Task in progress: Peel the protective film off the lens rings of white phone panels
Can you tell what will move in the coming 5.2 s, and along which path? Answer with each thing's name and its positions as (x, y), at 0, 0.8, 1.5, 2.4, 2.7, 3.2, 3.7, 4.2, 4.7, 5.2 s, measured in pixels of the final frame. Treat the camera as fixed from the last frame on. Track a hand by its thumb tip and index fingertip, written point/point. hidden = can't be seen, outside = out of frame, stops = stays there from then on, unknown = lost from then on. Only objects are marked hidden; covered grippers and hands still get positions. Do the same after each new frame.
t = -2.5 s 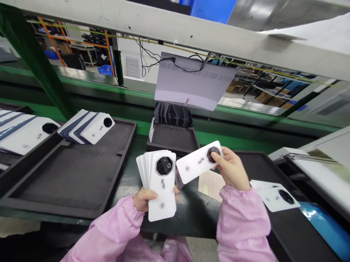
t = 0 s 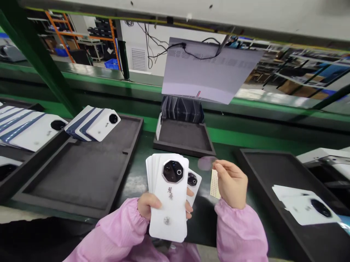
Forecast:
fanned stack of white phone panels: (167, 196) (175, 196) (176, 196) (174, 195) (175, 195) (172, 201) (171, 193) (172, 195) (174, 196) (170, 192)
white phone back panel: (170, 198) (178, 200) (179, 200) (179, 197) (179, 198) (190, 178) (192, 188) (196, 188) stops
white phone back panel: hidden hidden hidden hidden hidden (181, 216) (174, 194) (176, 196) (179, 198) (172, 193)
clear lens protective film: (207, 163) hidden hidden (185, 177) (184, 176) (201, 160) hidden hidden hidden hidden
clear lens protective film: hidden hidden hidden hidden hidden hidden (176, 170) (181, 175) (185, 180) hidden
left hand: (160, 207)/(191, 192) (168, 212)/(198, 196) (169, 213)/(198, 196) (168, 211)/(197, 195) (169, 211)/(196, 195) (175, 212)/(198, 195) (165, 205)/(192, 194) (170, 213)/(191, 195) (174, 217)/(194, 197) (164, 203)/(191, 192)
right hand: (218, 165)/(220, 161) (214, 168)/(215, 166) (213, 168)/(214, 166) (195, 170)/(193, 175) (191, 169)/(189, 174) (205, 157)/(203, 150) (190, 172)/(192, 166) (181, 167)/(182, 164) (185, 171)/(190, 171) (208, 250)/(209, 257)

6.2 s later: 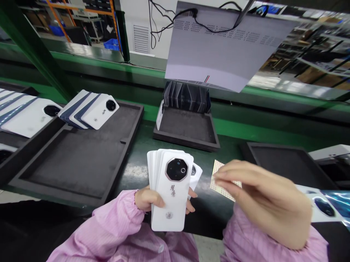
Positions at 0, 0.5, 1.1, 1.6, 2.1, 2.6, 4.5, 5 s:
white phone back panel: (171, 191) (173, 191) (173, 193) (173, 192) (174, 192) (178, 185) (199, 173) (199, 173)
clear lens protective film: hidden (194, 166) (183, 174) (184, 172) (183, 172) (186, 165) hidden hidden
left hand: (162, 207)/(193, 194) (165, 207)/(194, 194) (168, 208)/(195, 195) (166, 206)/(195, 195) (167, 206)/(194, 195) (170, 207)/(192, 188) (161, 202)/(190, 193) (162, 205)/(194, 195)
right hand: (225, 181)/(221, 181) (209, 164)/(207, 160) (194, 167)/(189, 167) (200, 167)/(195, 164) (194, 167)/(188, 162) (183, 171)/(182, 155) unknown

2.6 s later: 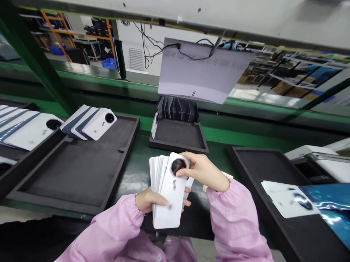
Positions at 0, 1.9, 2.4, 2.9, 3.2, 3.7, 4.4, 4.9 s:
white phone back panel: (173, 186) (191, 174) stops
clear lens protective film: hidden hidden hidden (192, 221) (192, 214) (191, 207) (194, 213) (194, 212)
left hand: (167, 205)/(186, 188) (158, 201)/(183, 192) (159, 203)/(187, 194) (160, 205)/(187, 194) (161, 205)/(187, 194) (160, 204)/(185, 197) (162, 207)/(187, 204) (162, 205)/(188, 205)

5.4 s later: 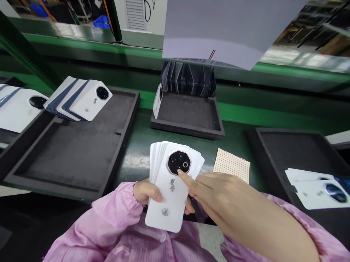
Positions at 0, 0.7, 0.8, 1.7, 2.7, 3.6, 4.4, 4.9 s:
clear lens protective film: (200, 212) (199, 211) (199, 212) (200, 208) (199, 206) hidden (204, 188) hidden
left hand: (158, 201)/(192, 199) (160, 201)/(192, 199) (160, 202)/(193, 199) (159, 203)/(193, 199) (159, 204)/(193, 198) (160, 203)/(192, 196) (158, 200)/(195, 178) (157, 202)/(189, 187)
right hand: (207, 195)/(177, 174) (207, 194)/(177, 173) (208, 195)/(177, 173) (208, 194)/(178, 174) (208, 194)/(178, 174) (219, 203)/(187, 191) (217, 185)/(203, 178) (184, 179)/(191, 169)

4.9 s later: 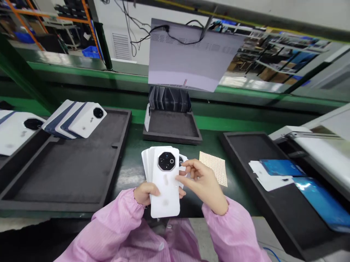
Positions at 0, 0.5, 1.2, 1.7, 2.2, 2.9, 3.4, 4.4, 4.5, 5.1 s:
left hand: (158, 195)/(181, 180) (162, 192)/(185, 172) (163, 188)/(185, 169) (163, 189)/(183, 169) (163, 190)/(183, 170) (160, 197)/(185, 182) (160, 199)/(182, 189) (160, 198)/(181, 181) stops
right hand: (176, 175)/(181, 167) (223, 169)/(222, 169) (217, 152)/(217, 151) (218, 153)/(218, 151) (221, 153)/(222, 155) (183, 165)/(183, 169) (176, 164)/(173, 169) (176, 163)/(171, 167) stops

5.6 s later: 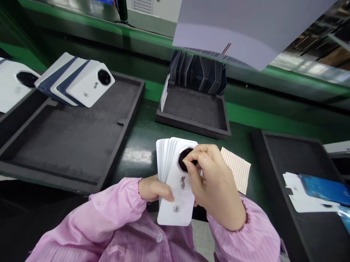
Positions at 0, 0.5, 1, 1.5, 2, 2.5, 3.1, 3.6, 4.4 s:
left hand: (170, 202)/(200, 187) (168, 201)/(197, 185) (167, 202)/(195, 191) (167, 202)/(192, 195) (167, 203)/(191, 195) (167, 203)/(192, 195) (167, 202)/(197, 194) (170, 200)/(209, 185) (167, 204)/(192, 192)
right hand: (191, 161)/(187, 165) (197, 171)/(190, 167) (193, 173)/(186, 165) (194, 174)/(186, 165) (192, 174)/(186, 164) (194, 175)/(185, 165) (205, 179)/(198, 171) (240, 167)/(241, 159) (194, 180)/(189, 170)

